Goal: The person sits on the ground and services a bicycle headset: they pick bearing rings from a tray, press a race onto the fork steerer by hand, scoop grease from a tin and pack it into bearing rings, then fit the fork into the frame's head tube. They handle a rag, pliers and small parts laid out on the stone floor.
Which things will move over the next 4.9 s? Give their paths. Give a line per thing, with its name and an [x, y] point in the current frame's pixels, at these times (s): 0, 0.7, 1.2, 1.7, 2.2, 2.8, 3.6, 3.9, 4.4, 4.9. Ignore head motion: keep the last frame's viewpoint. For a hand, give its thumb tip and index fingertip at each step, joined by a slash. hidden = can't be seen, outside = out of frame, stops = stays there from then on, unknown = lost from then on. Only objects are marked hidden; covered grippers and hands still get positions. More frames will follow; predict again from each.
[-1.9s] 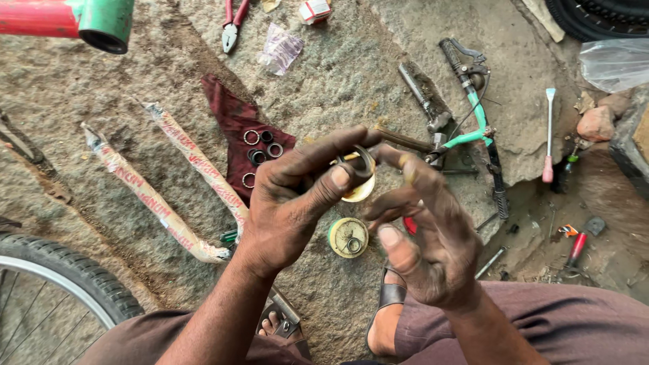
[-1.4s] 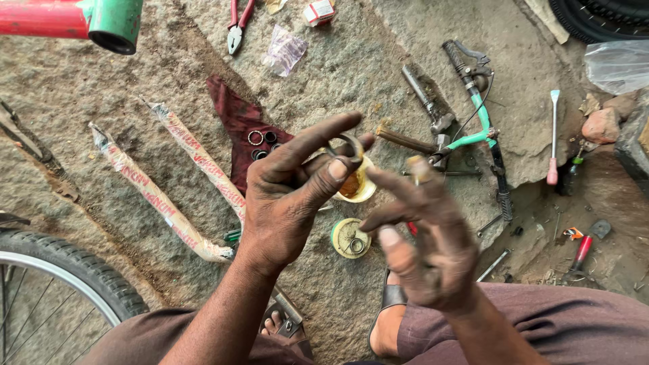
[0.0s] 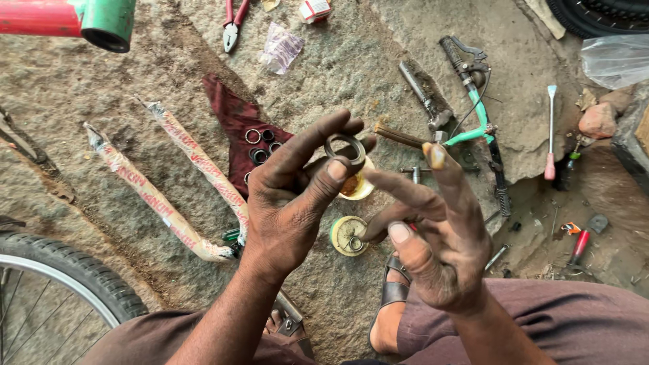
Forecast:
dark steel headset race ring: [345, 151] [350, 153] [291, 122] [262, 175] hidden hidden hidden hidden hidden hidden
dark steel headset race ring: [275, 148] [275, 148] [275, 148] [275, 148] [294, 144] [320, 137] [359, 157] [359, 160] [355, 156] [345, 151]
left hand: [344, 172]/[346, 122] [350, 174]/[347, 120] [271, 130]/[275, 97] [274, 173]/[269, 168] [274, 154]/[274, 146] [309, 128]/[315, 138] [345, 157]/[351, 126] [345, 164]/[350, 126] [344, 167]/[344, 126] [339, 166]/[338, 125]
right hand: [398, 226]/[443, 151] [378, 222]/[411, 162] [387, 204]/[421, 142] [404, 192]/[427, 136] [421, 207]/[445, 154] [383, 200]/[401, 130] [362, 218]/[380, 160] [385, 219]/[400, 160] [370, 209]/[386, 161] [397, 219]/[415, 161]

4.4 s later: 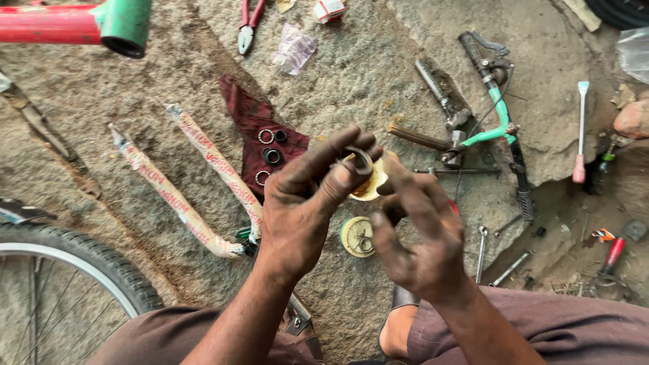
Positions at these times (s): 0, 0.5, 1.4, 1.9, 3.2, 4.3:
dark steel headset race ring: [356, 161] [346, 157] [347, 156] [343, 155] [352, 163] [357, 171]
left hand: [346, 172]/[349, 130] [341, 171]/[342, 129] [339, 170]/[344, 129] [342, 174]/[344, 131] [348, 176]/[350, 125] [350, 182]/[359, 142]
right hand: [375, 213]/[390, 166] [401, 225]/[420, 167] [390, 215]/[416, 154] [385, 215]/[405, 164] [388, 241]/[382, 170] [384, 231]/[381, 170]

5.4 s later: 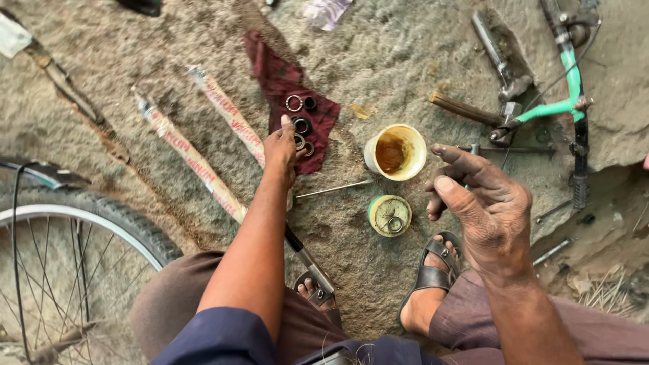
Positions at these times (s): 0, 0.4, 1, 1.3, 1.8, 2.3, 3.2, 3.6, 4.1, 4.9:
dark steel headset race ring: [297, 141] [314, 131] stops
bicycle fork with wrapped blades: [249, 218] [249, 218] [249, 218] [285, 227] [183, 235] outside [11, 94] [13, 89] [9, 87] [83, 107]
left hand: [287, 111]/[300, 125] [284, 108]/[289, 123] [296, 245]/[304, 237] [297, 238]/[302, 226] [266, 193]/[273, 164] outside outside outside outside unknown
right hand: [444, 185]/[441, 152] [461, 191]/[456, 163] [397, 194]/[392, 169] [409, 188]/[405, 160] [407, 176]/[402, 149] [240, 82]/[194, 1] [236, 37]/outside [245, 16]/outside [248, 7]/outside [340, 72]/[328, 38]

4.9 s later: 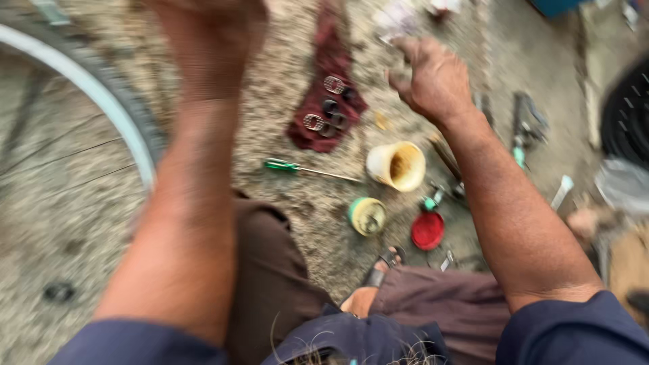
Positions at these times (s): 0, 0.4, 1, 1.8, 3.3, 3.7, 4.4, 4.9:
bicycle fork with wrapped blades: outside outside outside outside outside outside outside [272, 9]
right hand: [392, 84]/[397, 53] [390, 206]/[392, 166] [403, 98]/[405, 81] outside outside outside unknown

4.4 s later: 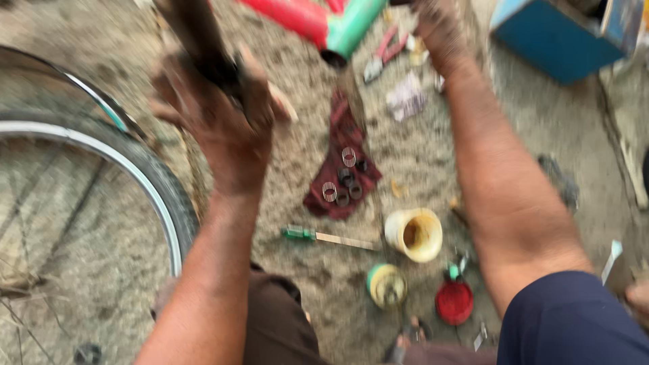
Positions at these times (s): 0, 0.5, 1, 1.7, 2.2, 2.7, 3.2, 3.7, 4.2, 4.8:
bicycle fork with wrapped blades: [225, 79] [289, 116] [310, 92] [336, 109] [337, 102] [354, 101] [353, 113] [351, 112] [358, 124] [363, 153]
left hand: [246, 75]/[202, 58] [292, 123]/[267, 78] [346, 113]/[310, 72] [362, 135]/[342, 102] [372, 130]/[345, 86] [373, 125]/[346, 94] [376, 136]/[353, 113] [373, 133]/[349, 115] [377, 146]/[356, 124] [367, 166]/[365, 147]

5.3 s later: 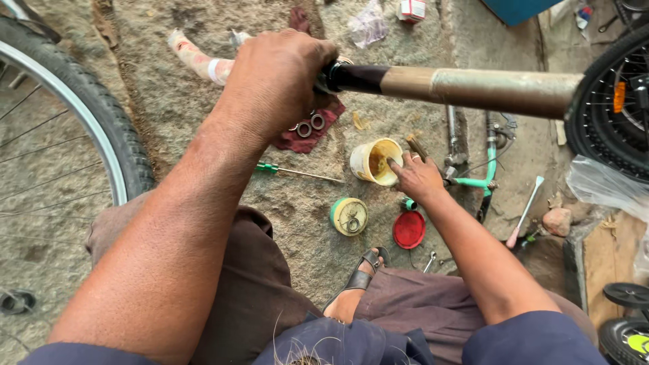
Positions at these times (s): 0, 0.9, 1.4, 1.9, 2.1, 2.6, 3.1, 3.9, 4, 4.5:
bicycle fork with wrapped blades: [330, 76] [321, 94] [339, 107] [330, 106] [322, 98] [312, 75] [310, 82] [309, 76] [310, 76] [311, 81]
left hand: [325, 91]/[324, 69] [314, 115]/[326, 84] [336, 116]/[331, 103] [319, 112]/[317, 104] [315, 107]/[314, 95] [311, 88]/[310, 71] [314, 95]/[307, 75] [323, 92]/[320, 59] [321, 94]/[318, 60] [317, 91]/[312, 71]
right hand: [394, 185]/[384, 156] [570, 223]/[573, 152] [483, 239]/[458, 174] [561, 215]/[506, 171] [542, 230]/[533, 143] [460, 230]/[464, 142] [548, 210]/[510, 119] [508, 177]/[535, 99] [483, 191]/[524, 107] [617, 222]/[579, 112]

